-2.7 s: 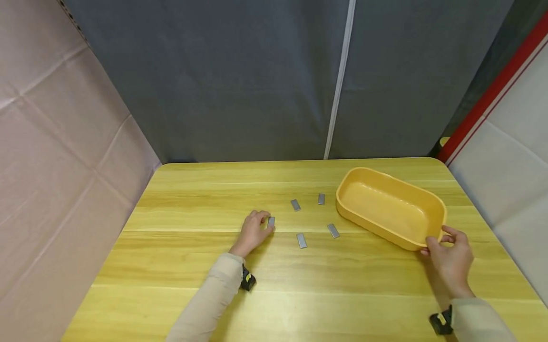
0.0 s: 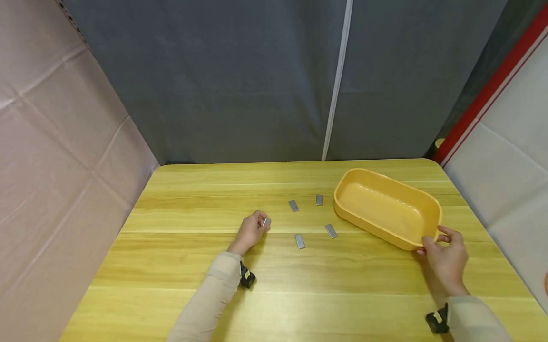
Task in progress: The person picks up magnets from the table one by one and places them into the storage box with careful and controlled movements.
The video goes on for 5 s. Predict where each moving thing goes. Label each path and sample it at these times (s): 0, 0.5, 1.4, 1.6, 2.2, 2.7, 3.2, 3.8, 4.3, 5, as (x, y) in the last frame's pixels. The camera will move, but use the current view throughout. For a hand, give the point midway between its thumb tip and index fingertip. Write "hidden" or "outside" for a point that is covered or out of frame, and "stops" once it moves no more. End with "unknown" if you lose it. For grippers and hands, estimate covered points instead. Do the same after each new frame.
small gray rectangular magnet: (267, 222) (269, 223) (268, 221) (267, 219) (273, 218) (294, 214) (321, 203) (360, 198) (380, 205) (402, 212)
left hand: (268, 224) (268, 226) (266, 225) (265, 222) (271, 221) (293, 216) (321, 203) (360, 200) (380, 207) (401, 214)

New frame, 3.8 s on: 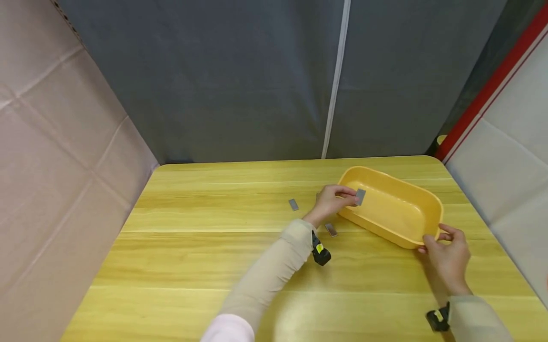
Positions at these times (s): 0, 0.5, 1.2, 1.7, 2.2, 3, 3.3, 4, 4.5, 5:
small gray rectangular magnet: (360, 197) (380, 204) (402, 211) (408, 219) (406, 223) (405, 226) (402, 229) hidden hidden (399, 230)
left hand: (360, 198) (380, 206) (402, 213) (407, 219) (409, 224) (404, 227) (402, 230) (396, 225) stops

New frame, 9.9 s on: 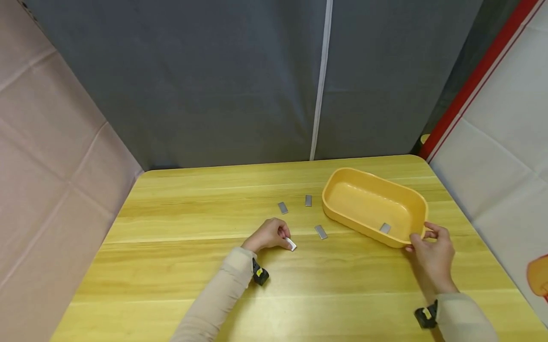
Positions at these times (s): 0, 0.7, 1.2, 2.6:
small gray rectangular magnet: (291, 244) (293, 245) (295, 242) (345, 194)
left hand: (290, 245) (292, 247) (293, 244) (344, 198)

